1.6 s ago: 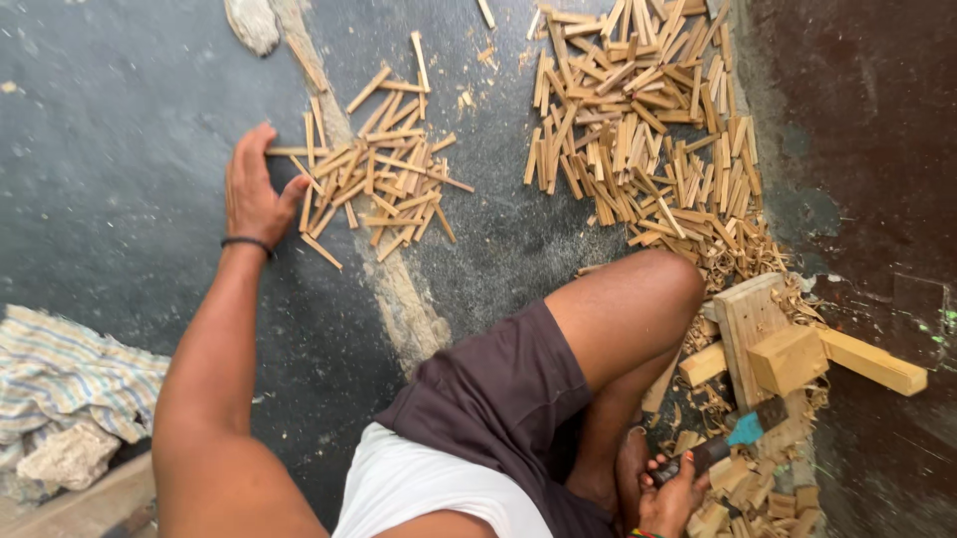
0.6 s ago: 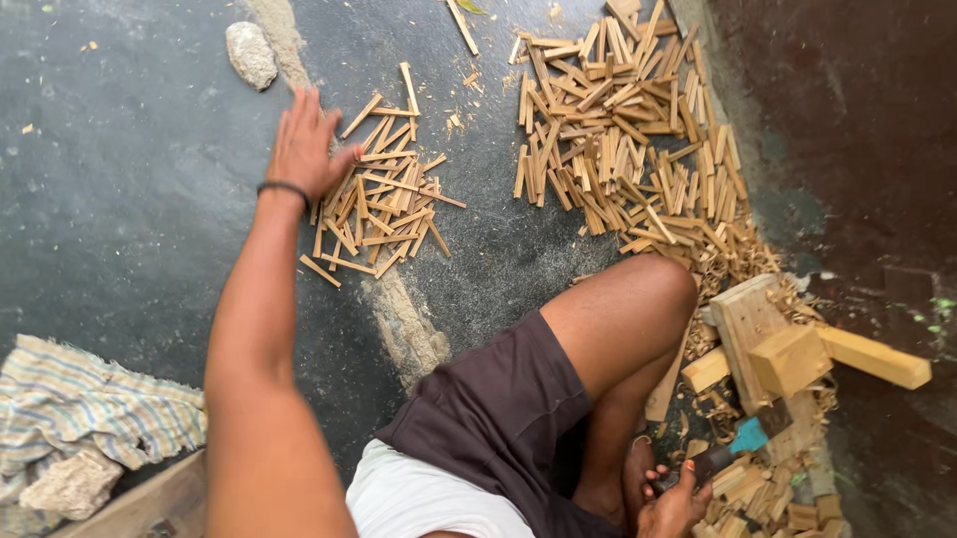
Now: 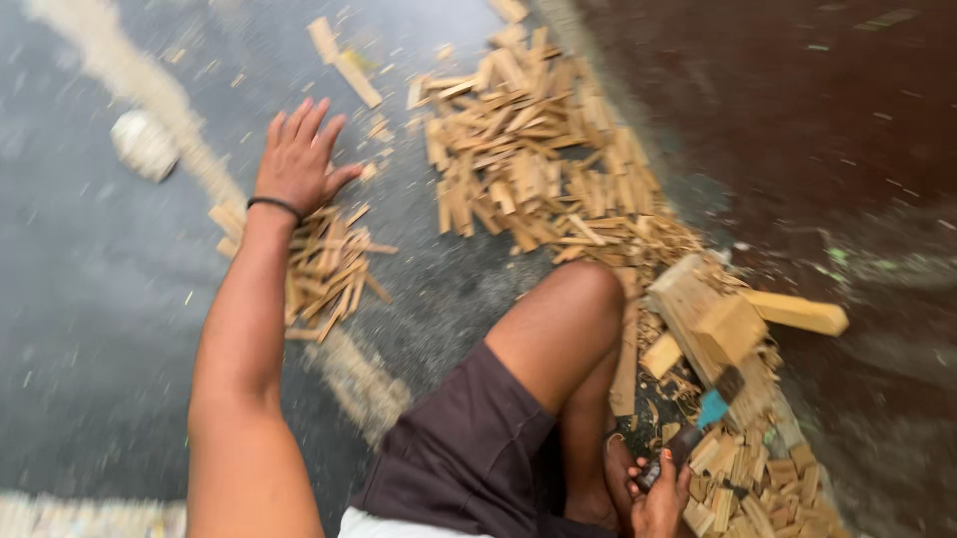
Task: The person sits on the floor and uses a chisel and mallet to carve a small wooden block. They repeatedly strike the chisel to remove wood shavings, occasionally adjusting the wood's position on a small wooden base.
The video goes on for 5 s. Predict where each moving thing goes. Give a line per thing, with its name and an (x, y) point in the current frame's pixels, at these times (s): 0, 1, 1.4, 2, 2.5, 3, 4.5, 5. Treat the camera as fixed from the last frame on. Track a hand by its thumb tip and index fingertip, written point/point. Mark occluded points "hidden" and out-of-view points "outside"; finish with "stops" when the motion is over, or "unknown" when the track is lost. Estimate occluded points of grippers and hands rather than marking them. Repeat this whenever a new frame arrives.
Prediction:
wide chisel with teal blade: (695, 429) (676, 432) (681, 444) (661, 434) (652, 412) (633, 415) (645, 434) (649, 432)
small thin wooden stick: hidden hidden hidden (500, 65) (678, 256) (694, 269) (739, 328) (739, 328)
left hand: (362, 171)/(340, 116) (442, 106)/(456, 100) (467, 91)/(467, 97) (495, 83)/(484, 80) (668, 260)/(660, 250) (683, 304)/(671, 286) (693, 422)/(718, 375) (695, 463)/(676, 441)
right hand: (667, 448)/(670, 450) (644, 463)/(640, 462) (631, 470)/(629, 455) (629, 460)/(620, 456) (615, 444)/(606, 439) (596, 444)/(586, 443) (601, 464)/(609, 455) (627, 483)/(642, 463)

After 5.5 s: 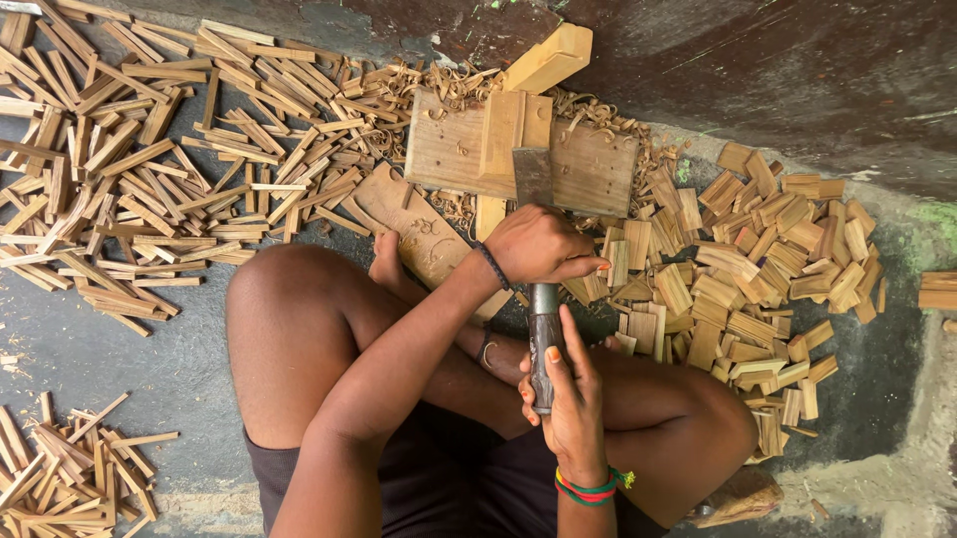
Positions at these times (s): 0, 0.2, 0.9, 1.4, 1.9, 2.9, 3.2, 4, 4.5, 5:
wide chisel with teal blade: (540, 279) (542, 279) (523, 264) (527, 201) (585, 263) (585, 270) (577, 274) (577, 281) (567, 280) (562, 269)
left hand: (600, 266)/(574, 258) (600, 264)/(574, 256) (578, 250)/(559, 248) (580, 193)/(570, 181) (653, 247)/(619, 241) (522, 158)/(511, 125) (522, 163)/(518, 138) (563, 175)/(544, 107) (631, 271)/(605, 249) (624, 247)/(580, 242)
right hand: (552, 350)/(564, 307) (553, 350)/(566, 307) (509, 333)/(536, 289) (520, 261)/(543, 225) (592, 333)/(607, 289) (573, 328)/(596, 296) (564, 335)/(587, 300) (570, 355)/(594, 310) (584, 350)/(592, 307) (580, 341)/(590, 297)

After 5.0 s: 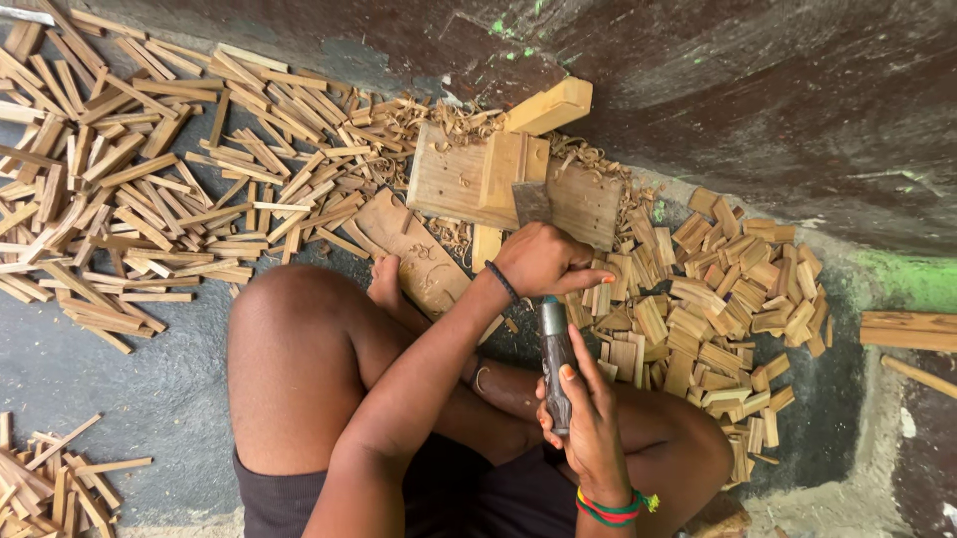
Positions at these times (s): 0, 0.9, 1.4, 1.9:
wide chisel with teal blade: (549, 299) (517, 293) (520, 280) (513, 241)
left hand: (608, 280)/(565, 274) (577, 274)/(545, 268) (578, 261)/(549, 257) (575, 223)/(555, 217)
right hand: (565, 369)/(574, 326) (513, 361)/(533, 316) (516, 346)/(537, 306) (513, 295)/(531, 256)

